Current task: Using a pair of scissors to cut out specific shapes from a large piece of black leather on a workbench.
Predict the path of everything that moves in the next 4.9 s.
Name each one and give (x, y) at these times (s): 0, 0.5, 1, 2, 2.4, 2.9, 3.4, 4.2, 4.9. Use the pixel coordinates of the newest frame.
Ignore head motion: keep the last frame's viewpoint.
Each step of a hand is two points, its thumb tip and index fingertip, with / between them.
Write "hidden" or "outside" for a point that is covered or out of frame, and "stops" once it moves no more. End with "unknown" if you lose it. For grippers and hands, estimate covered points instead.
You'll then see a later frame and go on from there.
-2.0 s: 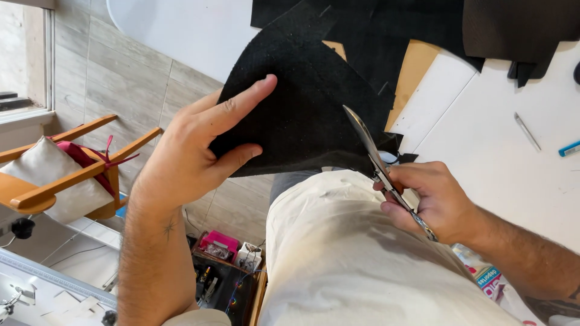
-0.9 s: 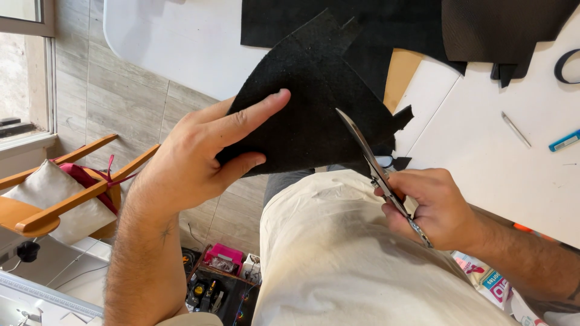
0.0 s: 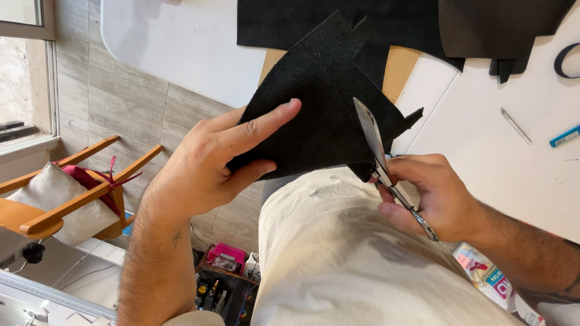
large metal scissors: (384, 175) (374, 174) (376, 177) (370, 168) (369, 166) (367, 157) (365, 157) stops
small black leather panel: (317, 109) (308, 113) (326, 105) (315, 121) (315, 126) (311, 124) (315, 131) (320, 141) (321, 154)
left hand: (269, 170)/(293, 107) (262, 178)/(285, 112) (295, 150)/(305, 83) (297, 156)/(306, 91) (299, 160)/(308, 98) (300, 160)/(306, 97) (304, 164)/(315, 105) (305, 174)/(327, 114) (305, 183)/(331, 125)
right hand: (386, 212)/(381, 192) (384, 206)/(375, 191) (383, 215)/(368, 191) (377, 200)/(371, 190) (375, 202)/(360, 178) (369, 191)/(363, 177) (367, 191)/(357, 169) (364, 193)/(352, 171) (361, 187)/(354, 169)

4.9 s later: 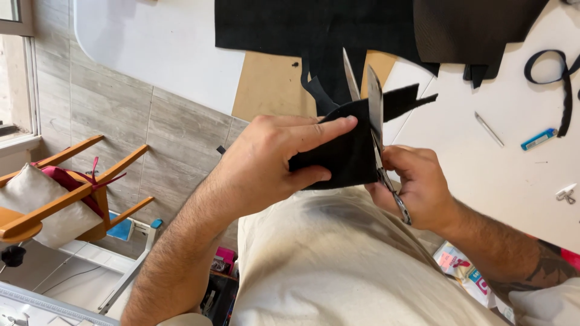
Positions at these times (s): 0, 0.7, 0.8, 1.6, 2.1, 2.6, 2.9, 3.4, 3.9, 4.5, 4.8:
large metal scissors: (380, 158) (372, 160) (373, 162) (488, 183) (427, 251) (419, 255) (430, 250) (546, 200) (443, 210) (311, 154) (310, 146)
small black leather panel: (343, 152) (336, 165) (339, 167) (380, 209) (360, 105) (346, 109) (346, 109) (343, 109) (353, 96) (350, 72) (352, 69)
left hand: (319, 181)/(351, 121) (311, 194)/(349, 137) (312, 197)/(352, 140) (338, 203)/(380, 163) (307, 117)/(308, 100) (298, 144)/(286, 122) (298, 129)/(287, 110) (294, 130)/(288, 119) (306, 116)/(296, 101) (312, 112)/(305, 94) (310, 111)/(306, 100)
right hand: (375, 185)/(368, 167) (367, 190)/(365, 179) (365, 188)/(362, 167) (449, 203)/(474, 181) (406, 261)/(421, 247) (428, 292)/(420, 247) (431, 282)/(433, 244) (523, 224)/(541, 213) (415, 229)/(425, 217) (298, 167)/(299, 167) (297, 160)/(299, 152)

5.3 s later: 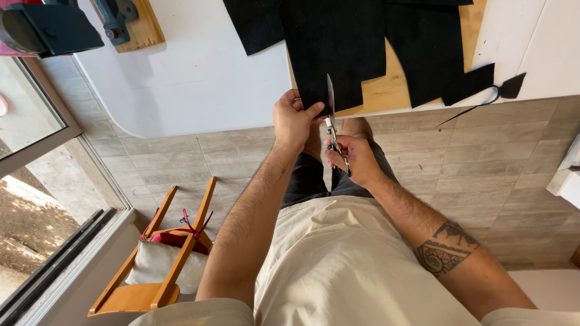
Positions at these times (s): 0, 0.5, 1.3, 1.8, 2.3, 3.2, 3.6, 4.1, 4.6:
large metal scissors: (332, 129) (330, 128) (332, 125) (329, 124) (330, 119) (383, 153) (372, 92) (356, 77) (322, 72)
small black leather panel: (333, 45) (330, 49) (337, 57) (334, 54) (334, 51) (329, 43) (326, 23) (314, 23) (311, 24)
left hand: (318, 104)/(309, 97) (317, 105)/(309, 97) (319, 102)/(309, 91) (317, 102)/(307, 89) (320, 103)/(309, 89) (317, 100)/(310, 95) (304, 87)/(286, 88) (297, 85)/(277, 87) (298, 92)/(269, 90)
right hand: (327, 154)/(326, 145) (327, 153)/(327, 149) (328, 150)/(325, 144) (325, 151)/(325, 147) (324, 144)/(326, 140) (384, 175)/(379, 167) (393, 104)/(390, 103) (373, 88)/(374, 88) (345, 81)/(348, 81)

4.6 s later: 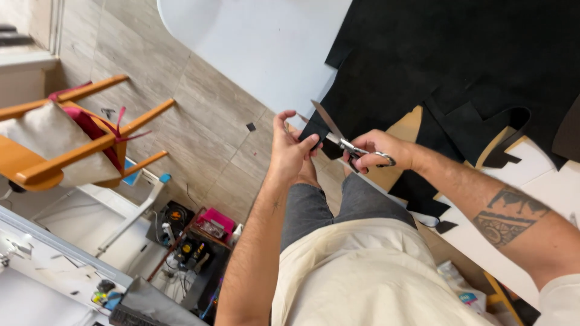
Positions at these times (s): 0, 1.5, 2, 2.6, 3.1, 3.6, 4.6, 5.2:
large metal scissors: (344, 143) (324, 144) (322, 145) (317, 156) (443, 180) (557, 262) (526, 239) (526, 239)
small black leather panel: (367, 104) (367, 96) (370, 92) (349, 109) (325, 134) (377, 133) outside (572, 120)
left hand: (313, 137)/(291, 114) (321, 128)/(280, 94) (323, 131)/(278, 98) (297, 145)/(246, 129) (374, 142)/(363, 120) (356, 134)/(351, 126) (579, 172)/(571, 163) (502, 184)/(514, 143)
right hand: (355, 165)/(357, 166) (356, 162)/(362, 161) (355, 164)/(365, 162) (328, 174)/(337, 166) (407, 188)/(415, 178) (474, 232)/(523, 229) (500, 220)/(534, 205) outside

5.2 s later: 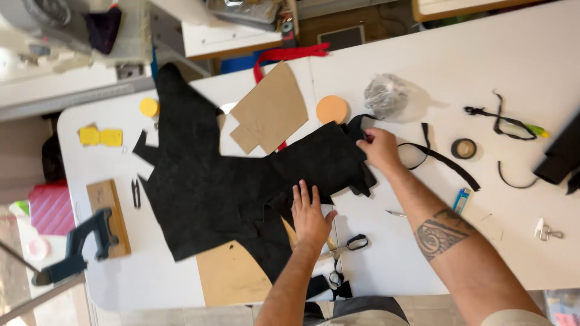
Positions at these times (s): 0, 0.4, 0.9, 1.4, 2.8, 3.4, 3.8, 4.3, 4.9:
large metal scissors: (336, 251) (336, 251) (336, 251) (336, 251) (336, 251) (348, 247) (363, 250) (354, 243) (261, 276)
small black leather panel: (322, 158) (357, 201) (453, 160) (453, 160) (453, 160) (453, 160) (453, 160) (453, 160) hidden
large black leather hide: (204, 181) (204, 181) (204, 181) (204, 181) (204, 181) (204, 181) (244, 169) (242, 192) (246, 200)
jagged black leather offcut: (276, 206) (276, 206) (276, 206) (283, 201) (482, 194) hidden hidden hidden hidden
left hand: (337, 213)/(315, 187) (294, 254)/(285, 240) (271, 277)/(266, 262) (280, 222)/(278, 202) (270, 288)/(270, 271) (214, 232)/(199, 217) (213, 215)/(211, 212) (215, 252)/(212, 250) (240, 281)/(246, 262)
right hand: (357, 144)/(364, 134) (401, 201)/(411, 195) (429, 201)/(429, 190) outside (341, 264)/(354, 237) (370, 259)/(379, 227) (381, 263)/(392, 237) (364, 241)/(377, 226) outside/(285, 300)

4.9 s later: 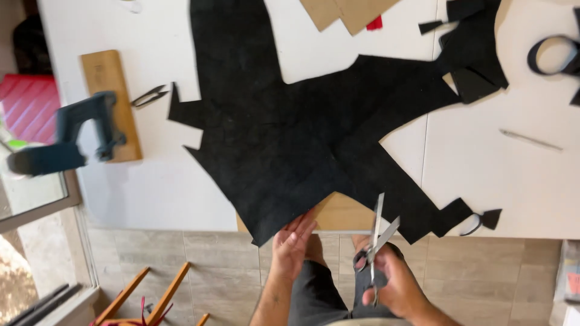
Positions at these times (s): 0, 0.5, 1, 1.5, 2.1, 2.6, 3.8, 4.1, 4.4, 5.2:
large metal scissors: (373, 249) (362, 236) (367, 214) (359, 188) (359, 184) (360, 186) (365, 181) (365, 182) (363, 177) (369, 180)
large black leather hide: (290, 127) (319, 122) stops
left hand: (296, 235)/(296, 210) (351, 211)/(351, 196) (357, 183)/(353, 166) (348, 176)/(349, 165) (346, 174)/(349, 162) stops
right hand: (364, 302)/(360, 257) (356, 262)/(353, 237) (358, 236)/(355, 217) (349, 213)/(348, 200) (348, 210)/(348, 195) (350, 210)/(351, 201) (359, 208)/(358, 199) (359, 209)/(357, 198) (357, 203)/(357, 189) (363, 208)/(361, 200)

